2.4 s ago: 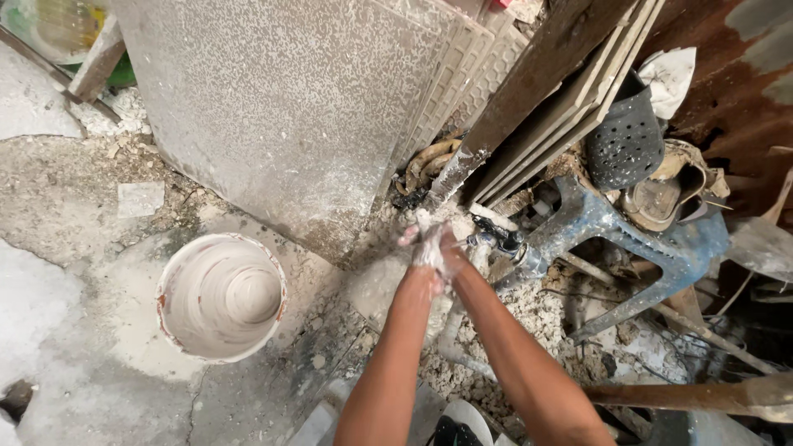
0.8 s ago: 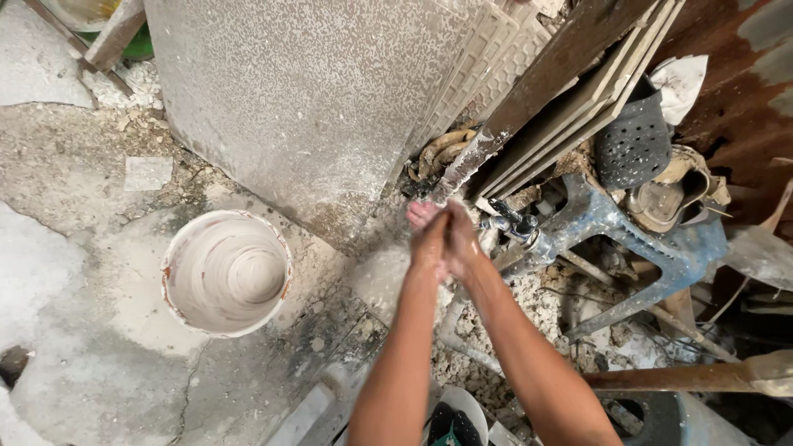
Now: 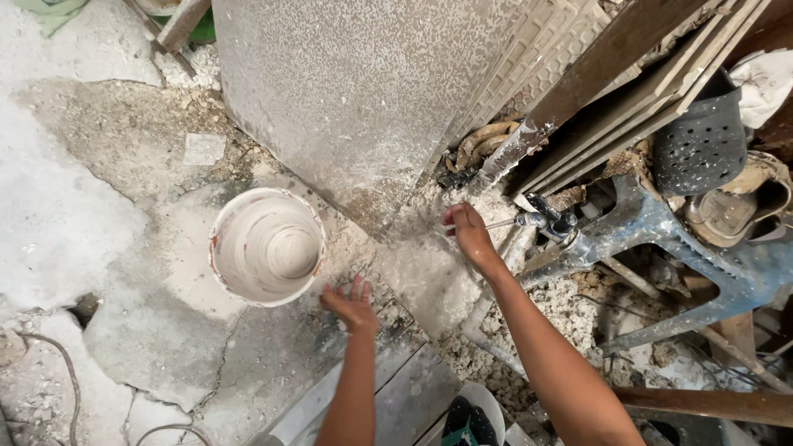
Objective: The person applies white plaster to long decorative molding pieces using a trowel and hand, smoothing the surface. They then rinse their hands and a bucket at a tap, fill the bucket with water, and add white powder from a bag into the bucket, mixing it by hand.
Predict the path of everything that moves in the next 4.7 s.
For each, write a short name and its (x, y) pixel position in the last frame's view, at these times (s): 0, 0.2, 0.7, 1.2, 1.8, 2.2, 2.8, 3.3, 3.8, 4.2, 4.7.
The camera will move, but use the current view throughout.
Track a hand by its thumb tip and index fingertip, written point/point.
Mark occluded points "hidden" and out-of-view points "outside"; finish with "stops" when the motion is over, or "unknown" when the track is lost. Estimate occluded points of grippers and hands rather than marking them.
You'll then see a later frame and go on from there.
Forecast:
white plaster-coated bucket: (268, 247) (268, 247) (334, 216) (443, 248) (448, 246) stops
left hand: (317, 279)/(322, 280) (310, 259)/(312, 266) (300, 258)/(291, 242) (380, 260)/(385, 243) (384, 249)/(383, 233) (383, 246)/(386, 232) stops
right hand: (457, 203)/(449, 219) (453, 212)/(451, 221) (469, 252)/(461, 241) (551, 219)/(554, 201) (560, 209)/(552, 193) (566, 216)/(550, 193) stops

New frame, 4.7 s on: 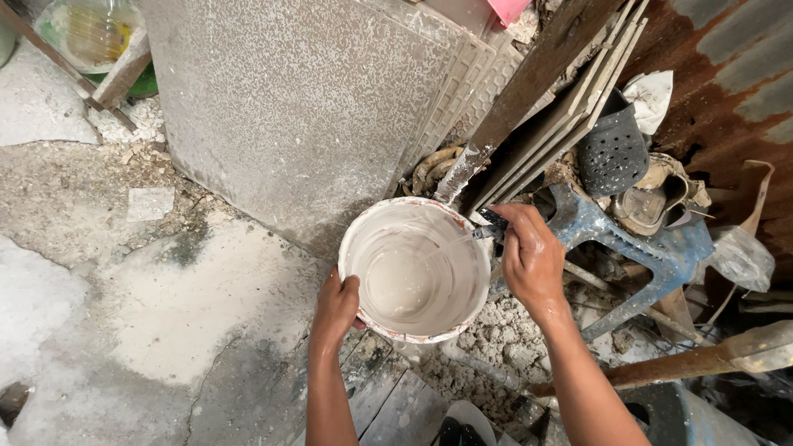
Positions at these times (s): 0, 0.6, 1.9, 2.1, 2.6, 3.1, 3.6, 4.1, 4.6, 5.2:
white plaster-coated bucket: (414, 270) (413, 268) (414, 265) (414, 264) (414, 265) (415, 265) (415, 263) (415, 263) (395, 260) (409, 265)
black tap handle: (492, 217) (491, 215) (497, 227) (494, 225) (494, 219) (496, 211) (495, 212) (507, 229) (514, 233) (504, 215)
left hand: (352, 277)/(353, 262) (351, 277)/(351, 264) (350, 275)/(354, 263) (350, 277)/(351, 264) (350, 275)/(353, 263) (351, 276)/(354, 266) (351, 275)/(354, 262) (351, 275)/(352, 262) (333, 277)/(333, 255) (352, 276)/(351, 262)
right hand: (516, 227)/(495, 208) (517, 225)/(495, 205) (497, 235)/(497, 226) (491, 228)/(491, 216) (491, 223)/(493, 208) (491, 214)/(497, 199) (516, 218)/(493, 206) (527, 226)/(513, 239) (512, 244)/(501, 235) (488, 208)/(499, 200)

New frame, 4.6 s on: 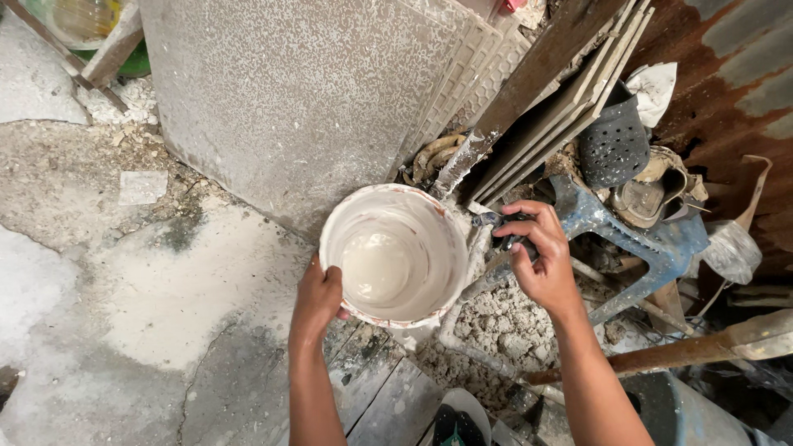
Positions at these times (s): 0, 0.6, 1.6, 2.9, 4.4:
black tap handle: (515, 232) (505, 213) (504, 204) (515, 237) (497, 213)
left hand: (330, 271)/(331, 248) (350, 270)/(349, 255) stops
right hand: (514, 243)/(503, 234) (491, 206)/(502, 198) (513, 206)/(503, 193) (532, 230)/(518, 243) (495, 218)/(501, 202)

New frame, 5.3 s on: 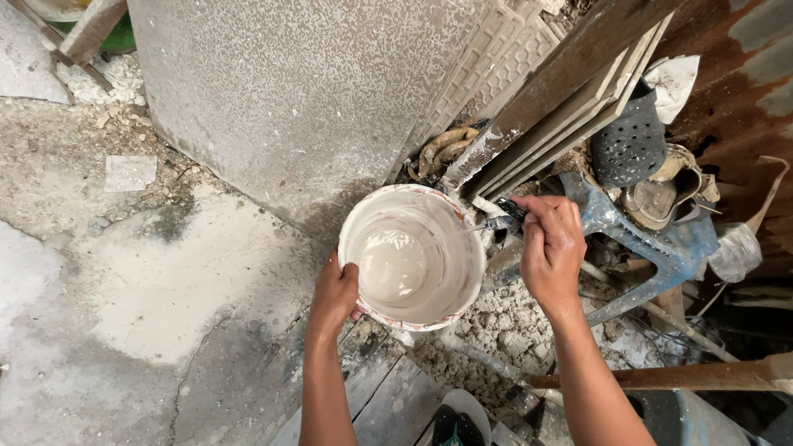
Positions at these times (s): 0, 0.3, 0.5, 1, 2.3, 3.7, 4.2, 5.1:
white plaster-coated bucket: (411, 256) (410, 256) (407, 256) (324, 271) hidden hidden hidden hidden
black tap handle: (513, 209) (517, 226) (532, 239) (525, 241) hidden hidden hidden hidden
left hand: (350, 264)/(352, 251) (346, 266)/(349, 249) (340, 265)/(347, 257) (255, 327)/(255, 296) unknown
right hand: (537, 220)/(519, 201) (540, 227)/(517, 226) (550, 238)/(535, 249) (543, 240)/(521, 243) unknown

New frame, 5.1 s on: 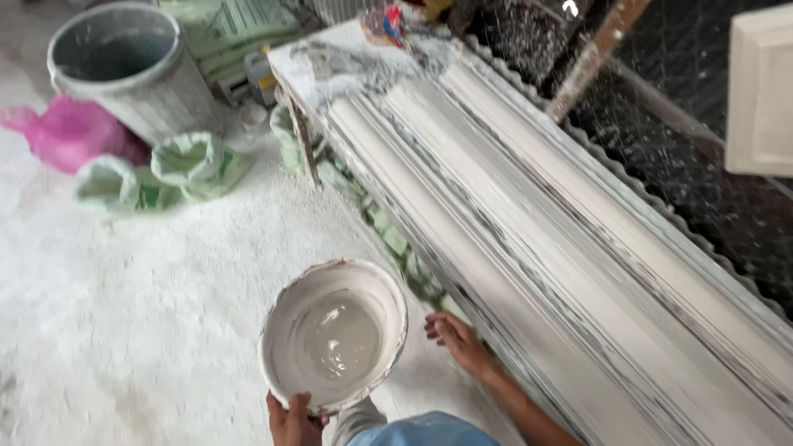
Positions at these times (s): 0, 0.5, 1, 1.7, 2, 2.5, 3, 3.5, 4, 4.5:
white plaster-coated bucket: (333, 336) (245, 153) (233, 70) (273, 28) (316, 21) (359, 21) (359, 13) stops
open green bag of plaster powder: (197, 166) (197, 166) (197, 166) (197, 166) (197, 166) (197, 166) (197, 166) (197, 166) (200, 169) (209, 131)
metal molding scraper: (335, 59) (335, 59) (326, 69) (376, 43) (397, 41) (395, 33) hidden hidden hidden hidden
left hand: (305, 394)/(285, 374) (219, 200)/(204, 191) (212, 117)/(200, 115) (243, 60)/(236, 57) (285, 42)/(283, 38) (341, 47)/(327, 53) (313, 46)/(309, 64) (199, 154)/(189, 167) (183, 158)/(178, 166) (184, 112)/(192, 117)
right hand: (437, 322)/(426, 320) (384, 210)/(379, 207) (334, 104)/(333, 97) (382, 77)/(382, 74) (403, 74)/(406, 75) (397, 74)/(405, 67) (340, 83)/(345, 84) (254, 151)/(268, 149) (231, 170)/(242, 181) (243, 105)/(264, 121)

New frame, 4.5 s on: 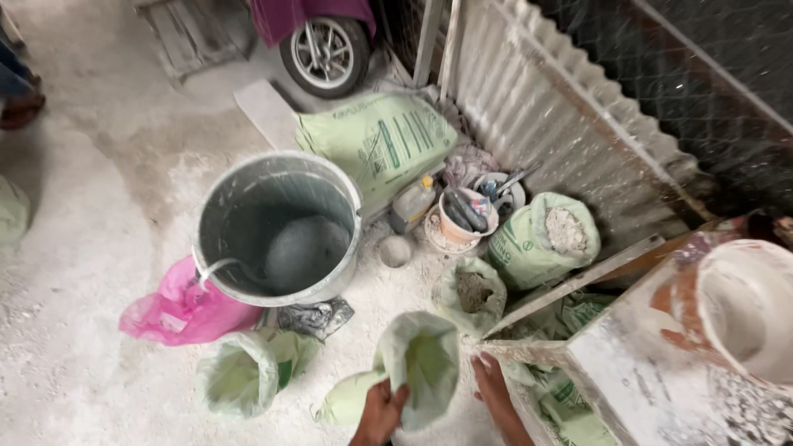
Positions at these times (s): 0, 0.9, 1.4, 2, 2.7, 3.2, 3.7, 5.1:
open green bag of plaster powder: (411, 369) (541, 430) (646, 383) (627, 381) (684, 405) (658, 414) (671, 436) (664, 409)
left hand: (408, 383)/(408, 375) outside outside outside (645, 307)/(630, 283) (631, 332)/(619, 316) (666, 400)/(661, 379) (649, 309)/(626, 299)
right hand: (471, 351)/(481, 351) (605, 342)/(598, 315) (624, 291)/(616, 265) (691, 424)/(679, 387) outside outside/(693, 428) (591, 357)/(580, 341) (791, 298)/(761, 278)

